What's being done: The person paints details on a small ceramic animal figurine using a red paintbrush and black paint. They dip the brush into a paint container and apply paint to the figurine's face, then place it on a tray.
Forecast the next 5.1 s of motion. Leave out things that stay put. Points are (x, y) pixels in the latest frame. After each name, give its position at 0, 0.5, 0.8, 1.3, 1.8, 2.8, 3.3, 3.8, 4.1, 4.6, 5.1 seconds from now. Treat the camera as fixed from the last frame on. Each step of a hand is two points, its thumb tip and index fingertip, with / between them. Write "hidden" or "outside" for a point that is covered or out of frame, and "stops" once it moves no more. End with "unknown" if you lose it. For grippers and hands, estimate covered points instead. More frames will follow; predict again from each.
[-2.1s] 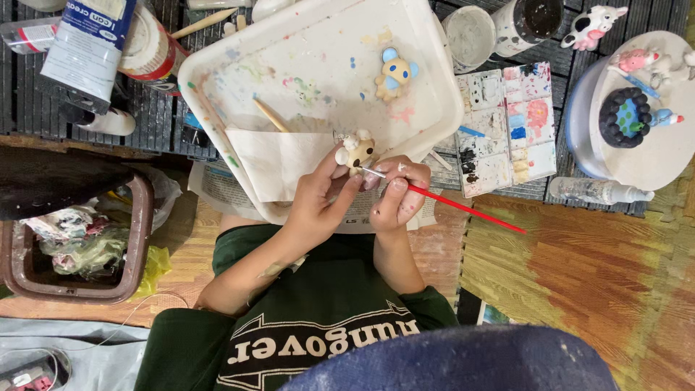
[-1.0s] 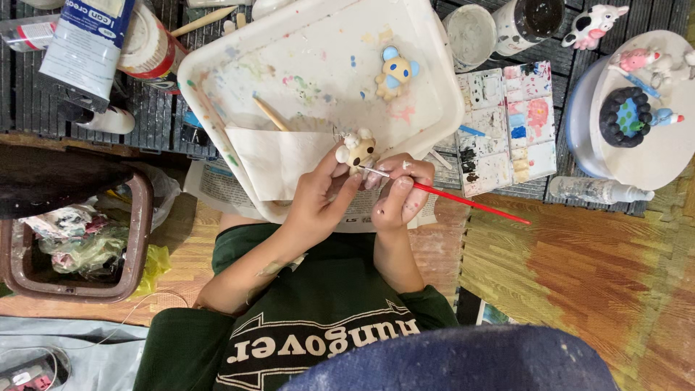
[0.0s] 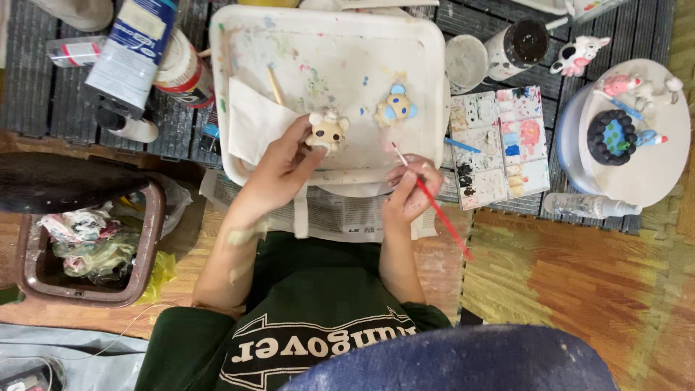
cream animal figurine with white ears: (327, 131) (303, 112) (306, 115) (321, 121) (323, 123) (326, 130) stops
red paintbrush: (431, 200) (422, 206) (421, 208) (422, 208) (422, 208) (437, 143) (412, 117) (410, 116) (411, 117) (416, 123) (444, 141)
left hand: (322, 153)/(324, 121) (310, 137)/(306, 103) (311, 137)/(307, 105) (320, 143)/(318, 119) (320, 146)/(319, 120) (323, 150)/(324, 117) (322, 150)/(325, 121) (324, 151)/(326, 124) (323, 152)/(325, 121) (323, 153)/(324, 120) (320, 150)/(315, 123)
right hand: (411, 170)/(416, 165) (404, 173)/(410, 168) (406, 175)/(415, 168) (406, 176)/(416, 169) (405, 176)/(416, 168) (389, 136)/(389, 135) (367, 121)/(361, 124) (363, 118)/(359, 123) (364, 120)/(358, 123) (368, 121)/(362, 123) (398, 121)/(398, 115)

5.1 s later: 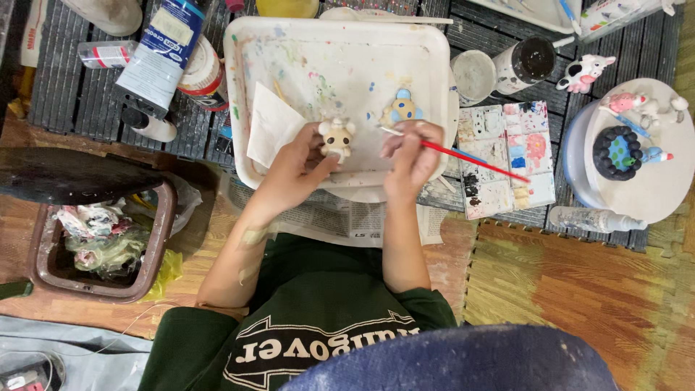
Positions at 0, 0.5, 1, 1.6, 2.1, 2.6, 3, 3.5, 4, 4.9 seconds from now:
cream animal figurine with white ears: (337, 139) (356, 149) (369, 167) (372, 172) stops
red paintbrush: (453, 153) (435, 194) (455, 198) (463, 190) stops
left hand: (335, 157)/(331, 132) (351, 173)/(345, 136) (354, 186)/(367, 150) (359, 190)/(370, 157) stops
right hand: (410, 133)/(410, 127) (412, 168)/(417, 164) (418, 177)/(419, 173) (424, 177)/(415, 172) stops

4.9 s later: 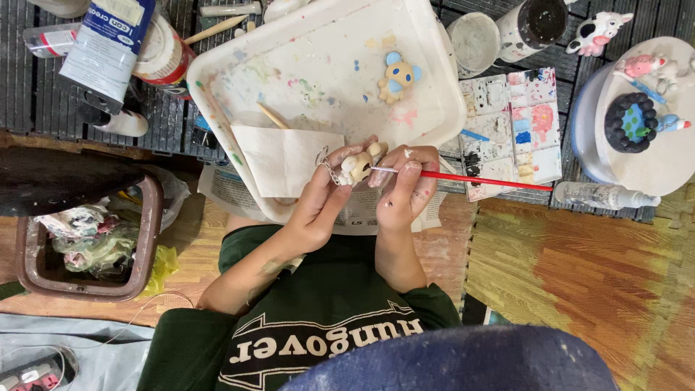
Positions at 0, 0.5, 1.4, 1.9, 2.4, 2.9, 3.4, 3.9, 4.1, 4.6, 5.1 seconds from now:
cream animal figurine with white ears: (359, 164) (360, 164) (360, 165) (361, 165) (359, 163) (331, 156) (320, 129) (327, 134) (329, 138) (322, 128) (323, 127)
red paintbrush: (459, 178) (460, 177) (460, 179) (461, 178) (463, 176) (497, 178) (533, 200) (548, 207) (553, 213) (549, 201) (539, 184)
left hand: (348, 186)/(359, 147) (348, 187)/(360, 148) (349, 187)/(360, 148) (349, 188)/(361, 149) (347, 185)/(356, 144) (345, 181)/(337, 127) (319, 152)/(318, 101) (323, 154)/(325, 121) (323, 158)/(334, 121) (316, 147)/(324, 104) (319, 148)/(322, 102)
right hand: (413, 166)/(403, 162) (416, 166)/(405, 159) (417, 165)/(406, 159) (419, 165)/(407, 158) (428, 165)/(412, 159) (487, 163)/(469, 165) (520, 176)/(505, 177) (527, 180)/(526, 184) (531, 184)/(533, 190) (520, 179)/(518, 183) (506, 174)/(505, 180)

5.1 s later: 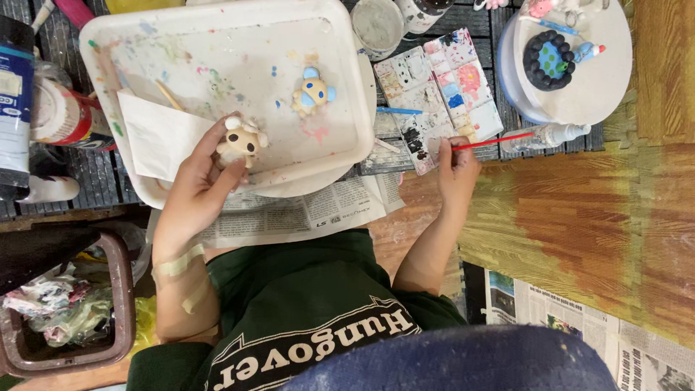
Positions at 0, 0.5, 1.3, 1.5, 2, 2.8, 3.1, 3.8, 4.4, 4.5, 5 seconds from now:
cream animal figurine with white ears: (241, 143) (249, 152) (245, 171) stops
red paintbrush: (479, 143) (447, 153) (342, 142) (341, 143) (339, 141) (337, 140) (338, 139) stops
left hand: (242, 166)/(234, 120) (243, 174)/(240, 132) (230, 173)/(239, 147) stops
right hand: (447, 141)/(448, 147) (416, 139)/(418, 142) (295, 153)/(293, 153) (293, 154)/(291, 155) (291, 152)/(287, 152) (289, 152)/(286, 153) (290, 151)/(287, 152) (293, 150)/(288, 151) (293, 152)/(288, 150) (293, 152)/(288, 150) (299, 147)/(293, 147)

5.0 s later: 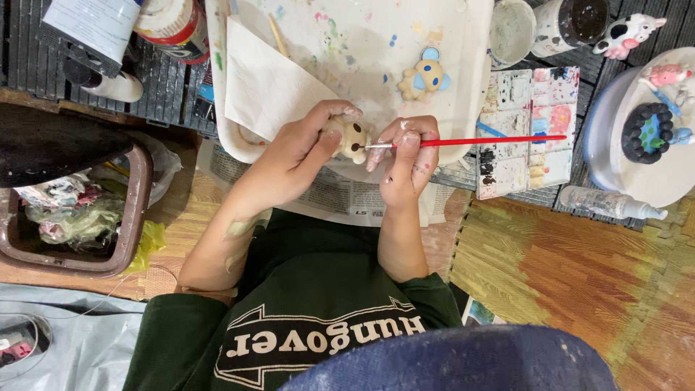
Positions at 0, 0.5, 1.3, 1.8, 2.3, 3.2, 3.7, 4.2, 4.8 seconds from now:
cream animal figurine with white ears: (347, 138) (349, 138) (348, 115) (340, 104) (332, 105) (327, 98) (335, 103) (337, 103) (384, 56)
red paintbrush: (463, 141) (463, 143) (459, 148) (441, 157) (397, 157) (460, 176) (443, 168) (439, 165) (434, 165)
left hand: (339, 134)/(353, 109) (339, 134)/(353, 110) (339, 142)/(333, 78) (339, 132)/(340, 101) (337, 132)/(338, 96) (330, 121)/(338, 91) (336, 127)/(341, 92) (337, 127)/(342, 93) (376, 75)/(387, 43)
right hand: (413, 134)/(401, 132) (410, 135)/(399, 130) (445, 124)/(444, 117) (426, 121)/(417, 112) (369, 122)/(380, 112) (478, 137)/(477, 128) (459, 134)/(465, 127) (454, 131)/(463, 124) (447, 131)/(452, 125)

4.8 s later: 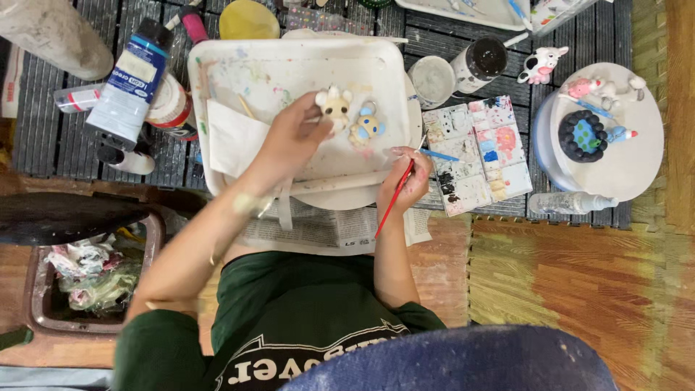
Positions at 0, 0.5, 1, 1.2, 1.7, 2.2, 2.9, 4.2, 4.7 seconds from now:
cream animal figurine with white ears: (335, 108) (346, 98) (342, 105) (342, 126) (310, 140) (311, 142) (315, 143) (316, 143) (306, 132)
left hand: (331, 122)/(336, 99) (338, 105)/(343, 95) (334, 114)/(341, 98) (329, 140)/(336, 117) (306, 156)/(306, 124) (307, 158)/(308, 128) (309, 162)/(309, 128) (310, 162)/(311, 124) (301, 152)/(299, 119)

